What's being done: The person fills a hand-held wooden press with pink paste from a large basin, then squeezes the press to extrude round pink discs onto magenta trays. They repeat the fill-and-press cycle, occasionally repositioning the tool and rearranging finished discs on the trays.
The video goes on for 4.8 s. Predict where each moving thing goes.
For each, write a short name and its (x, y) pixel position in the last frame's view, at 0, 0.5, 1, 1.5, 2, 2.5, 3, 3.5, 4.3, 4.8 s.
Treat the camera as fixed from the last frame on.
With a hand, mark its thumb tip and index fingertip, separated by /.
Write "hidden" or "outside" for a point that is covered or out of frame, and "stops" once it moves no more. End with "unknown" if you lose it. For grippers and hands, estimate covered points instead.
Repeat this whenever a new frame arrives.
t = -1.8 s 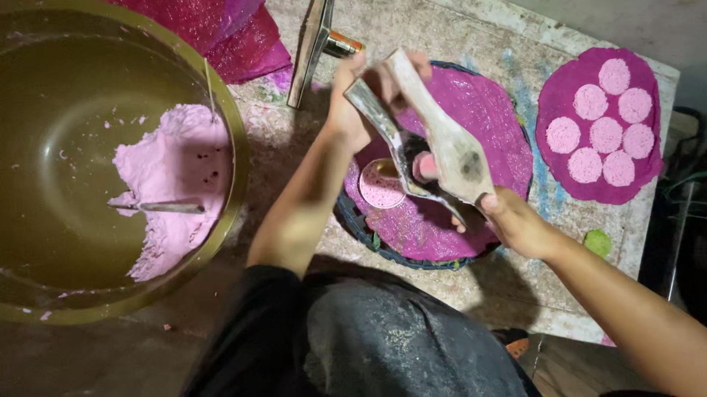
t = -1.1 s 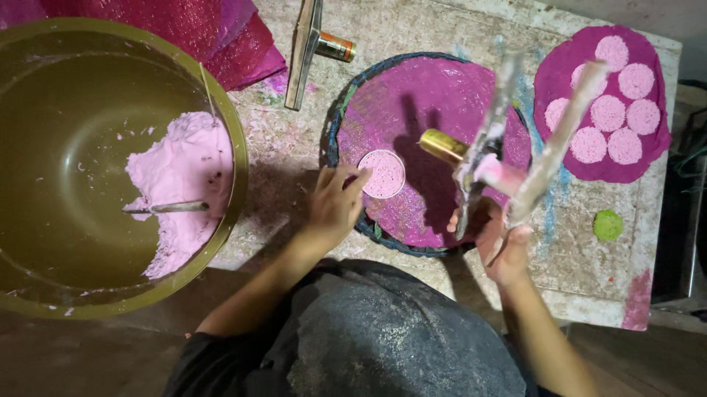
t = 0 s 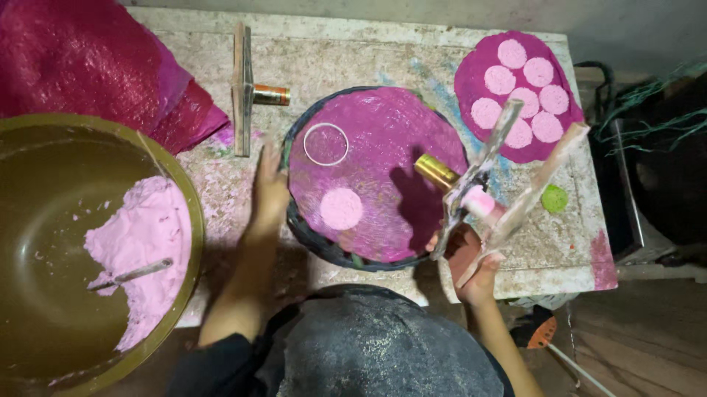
wooden hand press with brass barrel and plunger: (477, 203) (483, 207) (392, 200) (325, 173) (336, 166) (328, 177) (330, 164) (382, 163) (391, 155) (312, 129)
small white ring mold: (326, 143) (320, 188) (318, 202) (318, 202) (318, 202) (318, 202) (318, 202) (317, 201) (315, 156) (315, 156)
left hand: (288, 174)/(272, 133) (320, 212)/(320, 208) (288, 163)/(317, 136) (203, 125)/(228, 128) (233, 118)/(250, 126) (224, 128)/(245, 135) (221, 114)/(244, 122) (323, 219)/(300, 161) (309, 110)/(322, 85) (192, 82)/(229, 95)
right hand: (502, 260)/(450, 223) (508, 268)/(452, 231) (449, 224)/(400, 243) (363, 178)/(387, 219) (365, 179)/(391, 195) (359, 185)/(378, 212) (359, 177)/(378, 192) (424, 198)/(395, 196) (425, 174)/(417, 209) (342, 133)/(361, 153)

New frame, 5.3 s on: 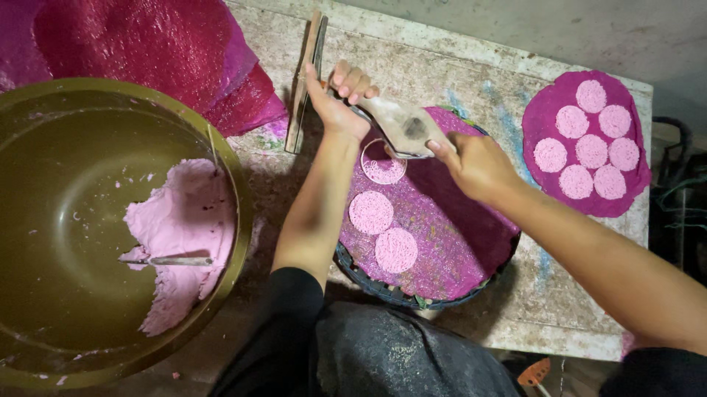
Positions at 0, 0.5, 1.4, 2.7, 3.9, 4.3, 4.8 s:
wooden hand press with brass barrel and plunger: (404, 130) (415, 140) outside outside (48, 256) outside (2, 231)
flat wooden spatula: (170, 260) (170, 260) (170, 260) hidden (92, 293) (127, 286) (79, 292)
left hand: (303, 56)/(335, 81) (315, 69)/(343, 88) outside (18, 312)/outside (73, 267)/(45, 239) (8, 236)/outside (14, 220)/outside
right hand: (431, 143)/(451, 156) (447, 150)/(462, 164) outside (221, 258)/(218, 245) (187, 281)/(164, 260) (187, 279)/(155, 251) (145, 280)/(110, 254)

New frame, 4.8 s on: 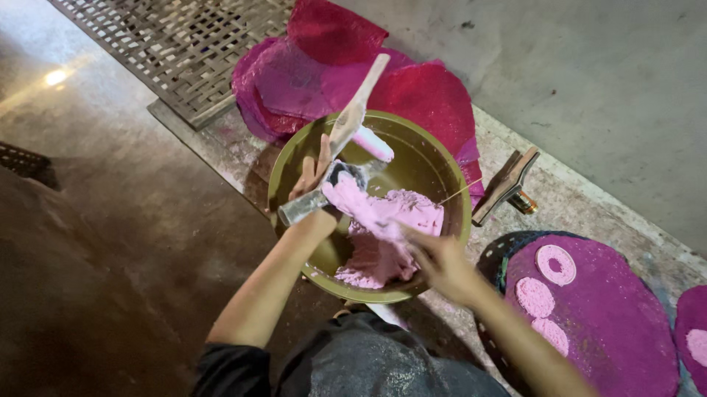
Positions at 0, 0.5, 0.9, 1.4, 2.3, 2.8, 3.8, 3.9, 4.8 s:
wooden hand press with brass barrel and plunger: (340, 176) (353, 224) (352, 212) (329, 190) (321, 177) (320, 184) (292, 172) (294, 170) (520, 325)
flat wooden spatula: (389, 229) (437, 237) (406, 228) (368, 216) (380, 224) (438, 151) (384, 213) (385, 222) (397, 247)
left hand: (343, 175)/(342, 152) (369, 224)/(366, 198) (357, 229)/(368, 199) (330, 193)/(324, 165) (346, 187)/(335, 161) (322, 215)/(325, 209) (299, 206)/(309, 179) (310, 202)/(318, 189) (502, 347)/(526, 338)
right hand: (408, 247)/(397, 220) (396, 251)/(391, 236) (394, 237)/(392, 225) (385, 240)/(376, 205) (389, 234)/(382, 211) (462, 173)/(448, 149) (402, 226)/(391, 211) (399, 227)/(394, 205) (553, 362)/(594, 334)

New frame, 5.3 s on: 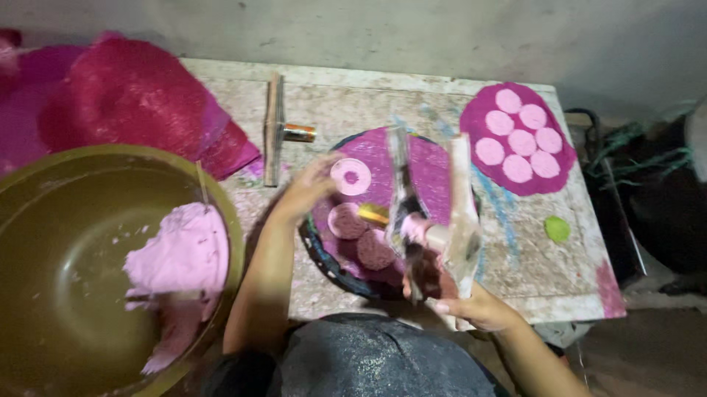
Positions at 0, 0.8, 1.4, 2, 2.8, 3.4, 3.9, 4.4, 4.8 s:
wooden hand press with brass barrel and plunger: (425, 232) (410, 236) (402, 222) (385, 213) (451, 212) (464, 218) (469, 220) (463, 214) (464, 214)
small white ring mold: (350, 176) (350, 176) (350, 176) (350, 176) (350, 238) (350, 237) (350, 239) (345, 236) (345, 222)
left hand: (349, 183)/(345, 155) (322, 237)/(293, 208) (324, 170)/(340, 150) (302, 157)/(316, 154) (351, 264)/(347, 205) (360, 258)/(358, 213) (362, 233)/(363, 230) (343, 261)/(340, 205) (350, 245)/(337, 191)
right hand: (442, 309)/(419, 260) (458, 281)/(407, 261) (462, 237)/(432, 253) (426, 235)/(428, 268) (496, 254)/(449, 221) (504, 261)/(450, 239) (507, 270)/(454, 246) (505, 263)/(446, 241) (508, 262)/(455, 234)

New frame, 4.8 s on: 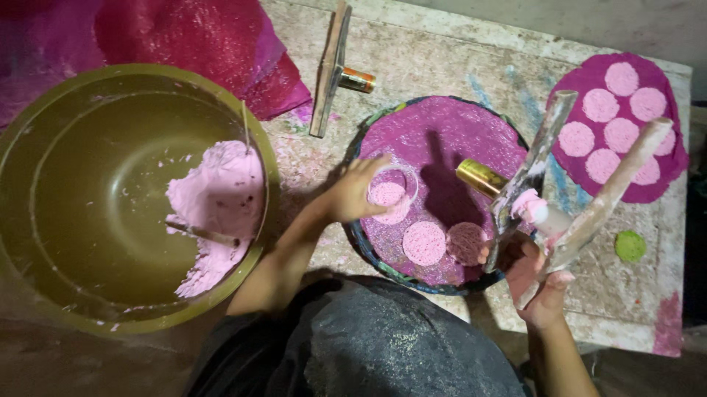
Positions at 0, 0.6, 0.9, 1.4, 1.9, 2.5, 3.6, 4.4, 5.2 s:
wooden hand press with brass barrel and plunger: (532, 210) (455, 199) (450, 141) (441, 139) (424, 132) (442, 129) (604, 227) (467, 183) (447, 169)
small white ring mold: (392, 187) (400, 168) (404, 158) (404, 158) (404, 158) (404, 158) (445, 192) (431, 195) (431, 195)
left hand: (391, 212)/(390, 151) (369, 102)/(440, 82) (366, 68)/(382, 64) (367, 69)/(375, 71) (350, 50)/(363, 60) (365, 43)/(382, 51) (439, 215)/(449, 156) (371, 110)/(407, 130) (356, 103)/(380, 128)
right hand: (573, 277)/(514, 228) (515, 207)/(466, 230) (501, 156)/(482, 197) (476, 156)/(479, 192) (450, 160)/(450, 184) (467, 151)/(468, 175) (624, 292)/(577, 241) (511, 188)/(507, 230) (473, 183)/(490, 192)

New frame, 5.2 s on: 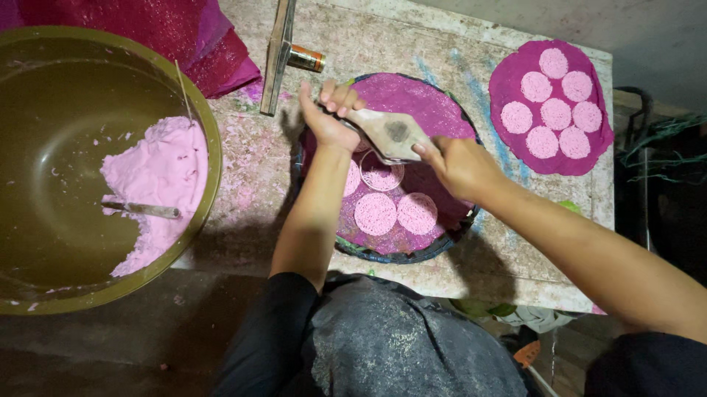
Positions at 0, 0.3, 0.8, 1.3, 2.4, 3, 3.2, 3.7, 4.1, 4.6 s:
wooden hand press with brass barrel and plunger: (391, 136) (384, 149) (398, 134) (259, 332) (101, 201) outside outside outside outside (39, 216)
flat wooden spatula: (141, 208) (141, 208) (141, 208) (141, 208) hidden hidden hidden hidden (154, 216) (109, 193)
left hand: (298, 69)/(323, 94) (295, 86)/(317, 109) (415, 179)/(430, 144) (246, 301)/(271, 276) (119, 233)/(121, 224) (29, 231)/outside (20, 227)/outside (12, 227)/outside outside (68, 232)/(30, 181)
right hand: (416, 148)/(435, 160) (408, 156)/(422, 173) (454, 198)/(476, 155) (306, 339)/(331, 307) (126, 185)/(30, 200) (172, 207)/(163, 193) (168, 199)/(163, 191) (188, 211)/(186, 204) (170, 225)/(160, 221) (129, 223)/(132, 203)

